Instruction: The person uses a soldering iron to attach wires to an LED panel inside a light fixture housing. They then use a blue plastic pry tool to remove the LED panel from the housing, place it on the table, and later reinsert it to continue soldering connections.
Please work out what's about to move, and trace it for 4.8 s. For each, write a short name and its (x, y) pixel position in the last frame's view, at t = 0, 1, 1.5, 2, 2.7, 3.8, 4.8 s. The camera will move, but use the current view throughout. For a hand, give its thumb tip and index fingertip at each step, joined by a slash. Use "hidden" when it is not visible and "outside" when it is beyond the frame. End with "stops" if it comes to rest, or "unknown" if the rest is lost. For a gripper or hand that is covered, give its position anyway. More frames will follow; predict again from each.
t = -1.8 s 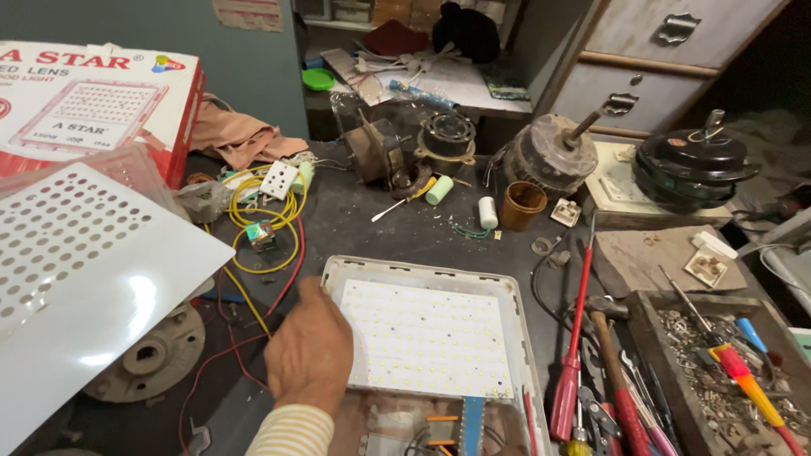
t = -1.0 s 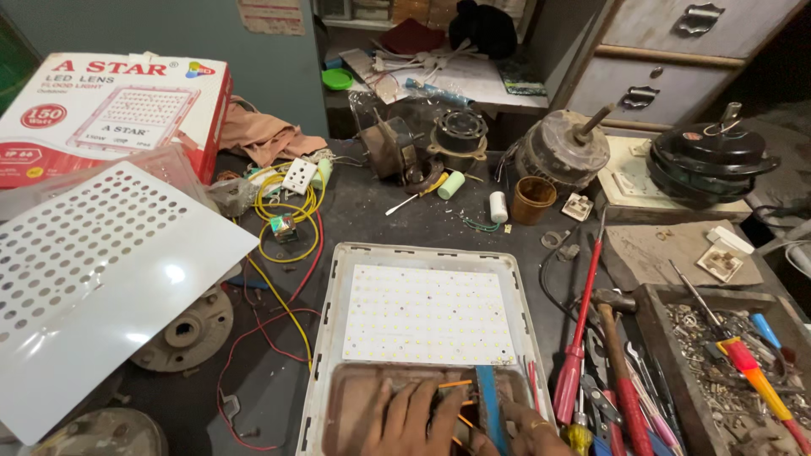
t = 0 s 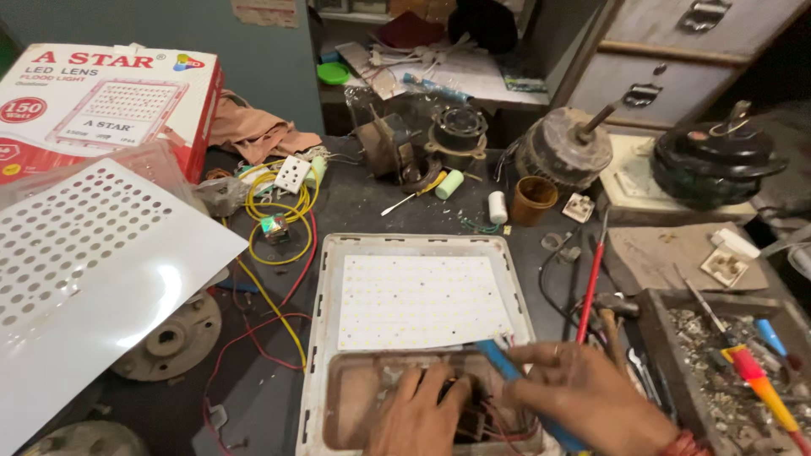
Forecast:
blue pry blade: (530, 395) (491, 396) (495, 393) (453, 398) (464, 379) (416, 394) (416, 356)
left hand: (451, 415)/(465, 384) (452, 413)/(460, 383) (416, 421)/(414, 370) (379, 386)/(287, 345) (384, 389)/(296, 343) (386, 385)/(307, 330) (394, 387)/(317, 331)
right hand: (513, 390)/(512, 362) (486, 414)/(480, 370) (487, 406)/(476, 356) (446, 409)/(451, 360) (459, 388)/(471, 370) (391, 389)/(414, 360) (414, 336)/(432, 318)

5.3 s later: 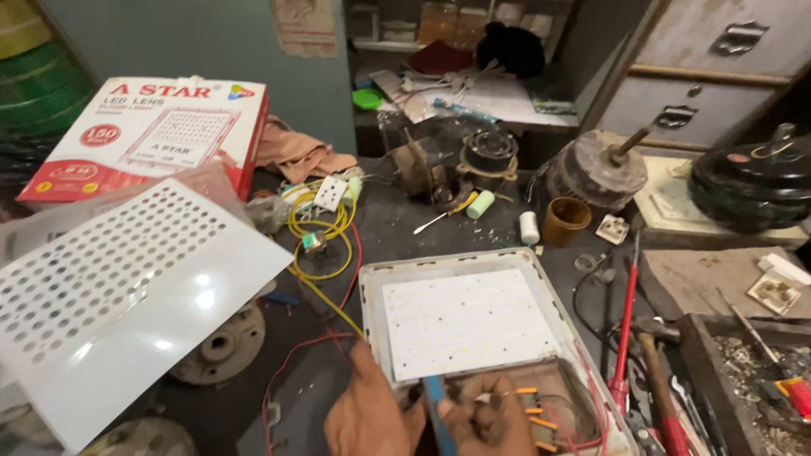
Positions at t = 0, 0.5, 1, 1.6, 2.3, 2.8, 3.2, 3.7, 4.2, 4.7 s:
white floodlight housing: (482, 361) (476, 357) (465, 367) (477, 372) (474, 370) (483, 370) (488, 363) (473, 364) (464, 359) (470, 354)
blue pry blade: (440, 415) (456, 337) (517, 435) (591, 365) (581, 356) (586, 365) (579, 386) (581, 400) (560, 393) (578, 321)
white LED panel: (469, 323) (456, 298) (458, 326) (477, 333) (458, 310) (469, 310) (478, 324) (470, 323) (470, 323) (457, 310)
left hand: (431, 397)/(360, 335) (431, 395)/(355, 336) (426, 400)/(341, 327) (466, 380)/(439, 299) (450, 342)/(433, 318) (452, 347)/(439, 330) (487, 374)/(457, 330) (544, 423)/(547, 412) (536, 437)/(532, 430) (550, 446)/(548, 432)
right hand: (441, 406)/(465, 396) (464, 318)/(479, 307) (595, 411)/(592, 388) (616, 393)/(617, 382) (615, 380)/(630, 395) (583, 366)/(608, 365) (552, 381)/(577, 359) (585, 391)/(592, 398) (557, 381)/(557, 390) (579, 300)/(567, 313)

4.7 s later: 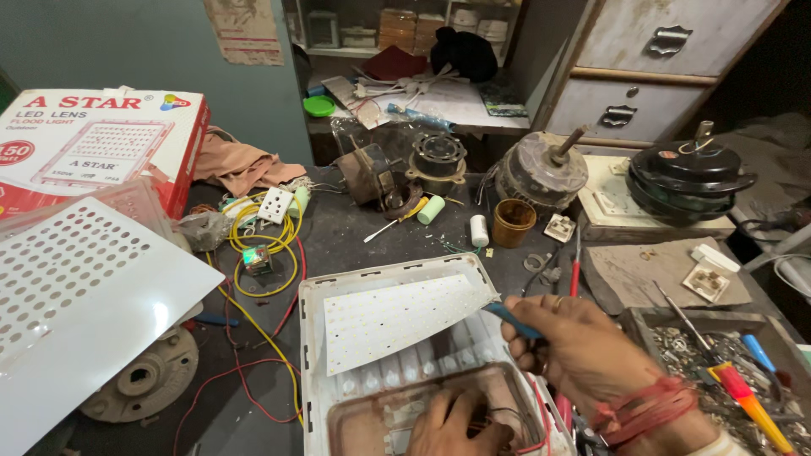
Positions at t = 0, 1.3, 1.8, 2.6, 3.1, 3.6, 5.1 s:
white floodlight housing: (424, 361) (384, 373) (360, 379) (347, 369) (346, 360) (346, 363) (336, 375)
blue pry blade: (520, 323) (519, 376) (506, 381) (474, 400) (485, 372) (480, 405) (479, 371)
white LED panel: (403, 319) (382, 337) (382, 337) (378, 340) (382, 339) (386, 356) (411, 380)
left hand: (504, 449)/(502, 435) (445, 448)/(444, 440) (466, 445)/(455, 443) (370, 301)/(290, 270) (353, 308)/(296, 272) (352, 311)/(307, 275) (388, 346)/(352, 287)
right hand: (519, 302)/(509, 315) (529, 382)/(541, 405) (520, 392)/(537, 416) (492, 424)/(506, 446) (499, 366)/(532, 404) (497, 412)/(518, 431) (484, 363)/(518, 382)

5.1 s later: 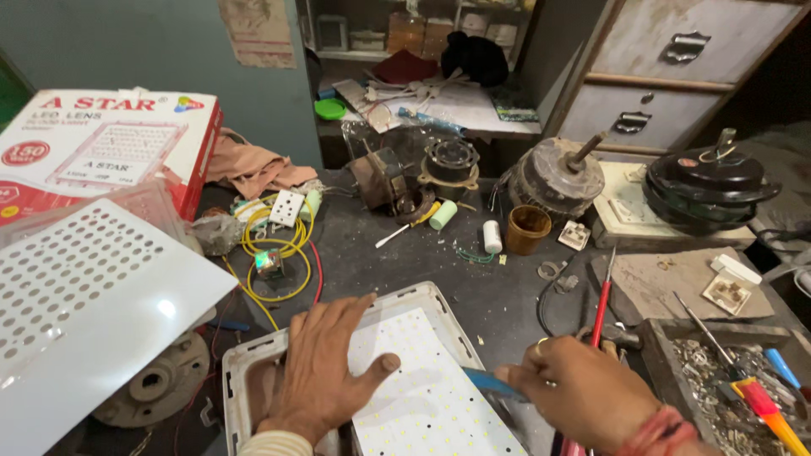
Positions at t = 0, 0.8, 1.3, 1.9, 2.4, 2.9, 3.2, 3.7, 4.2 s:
white floodlight housing: (361, 399) (379, 405) (383, 410) (376, 403) (410, 390) (415, 380) (307, 349) stops
blue pry blade: (497, 385) (496, 367) (546, 357) (488, 327) stops
white LED panel: (424, 393) (440, 391) (439, 401) (422, 380) (430, 374) (428, 350) (437, 283) (411, 300) (259, 224)
perforated white sheet with bagged lens cover: (82, 317) (82, 317) (82, 317) (82, 317) (82, 317) (82, 317) (82, 317) (82, 317) (50, 324)
left hand: (404, 358)/(366, 296) (429, 371)/(401, 321) (423, 365)/(405, 328) (314, 338)/(307, 343) (331, 381)/(303, 343) (341, 317)/(310, 332) (328, 290)/(336, 284) (330, 308)/(315, 292) outside
right hand: (502, 377)/(537, 398) (488, 341)/(522, 366) (570, 378)/(590, 368) (481, 439)/(501, 387) (502, 422)/(481, 388) (505, 401)/(500, 384) (534, 349)/(573, 284) (504, 328)/(495, 327) (350, 241)/(376, 254)

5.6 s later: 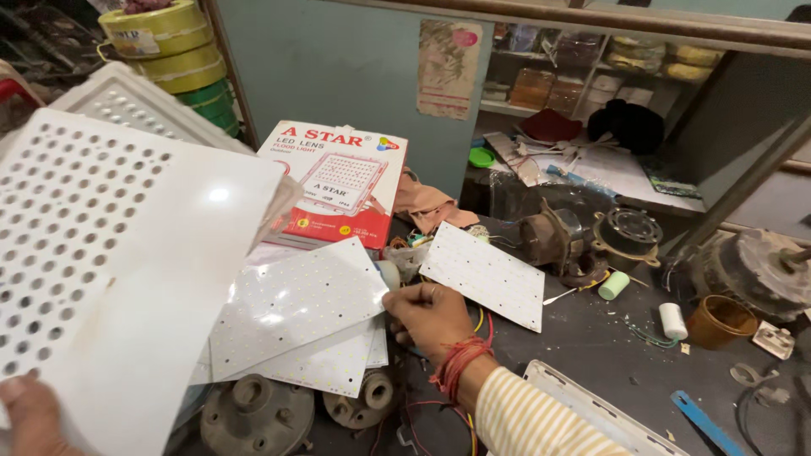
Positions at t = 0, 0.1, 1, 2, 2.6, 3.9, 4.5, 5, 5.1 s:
white floodlight housing: (596, 418) (596, 418) (596, 418) (596, 418) (596, 418) (596, 418) outside outside outside
white LED panel: (299, 307) (303, 304) (310, 286) (310, 286) (367, 293) (434, 272) stops
white LED panel: (317, 361) (317, 361) (324, 338) (569, 446) (569, 446) (577, 449) (571, 424) outside outside
perforated white sheet with bagged lens cover: (108, 285) (130, 284) (155, 282) (161, 294) (174, 297) (348, 315) stops
left hand: (102, 333)/(97, 348) (101, 336)/(98, 350) (126, 328)/(124, 340) (151, 320)/(150, 331) (144, 316)/(146, 325) (476, 391)/(442, 393) (472, 410)/(454, 382) (536, 393)/(518, 375) (520, 414)/(488, 384)
right hand: (387, 296)/(388, 303) (388, 284)/(386, 292) (358, 351)/(391, 330) (712, 403)/(705, 385) (410, 305)/(412, 309) outside outside/(729, 441) outside outside

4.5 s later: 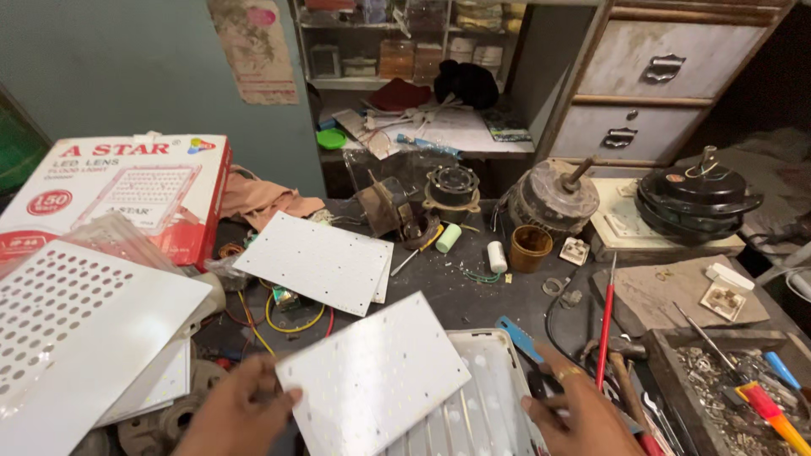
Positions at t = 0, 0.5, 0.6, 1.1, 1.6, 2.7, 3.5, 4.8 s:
white floodlight housing: (456, 405) (445, 445) (445, 445) (432, 426) (430, 423) (444, 442) stops
white LED panel: (374, 377) (444, 388) (437, 397) (425, 410) (424, 404) (445, 405) (447, 408) (453, 411)
left hand: (306, 389)/(297, 365) (358, 355)/(350, 343) (351, 380)/(327, 359) (349, 432)/(314, 417) (338, 443)/(343, 386) outside/(367, 393) outside/(369, 399) outside
right hand: (528, 404)/(540, 351) (532, 389)/(525, 374) (523, 410)/(524, 392) (528, 404)/(533, 384) (487, 455)/(494, 407) outside/(504, 419) outside/(505, 429) (586, 441)/(589, 449)

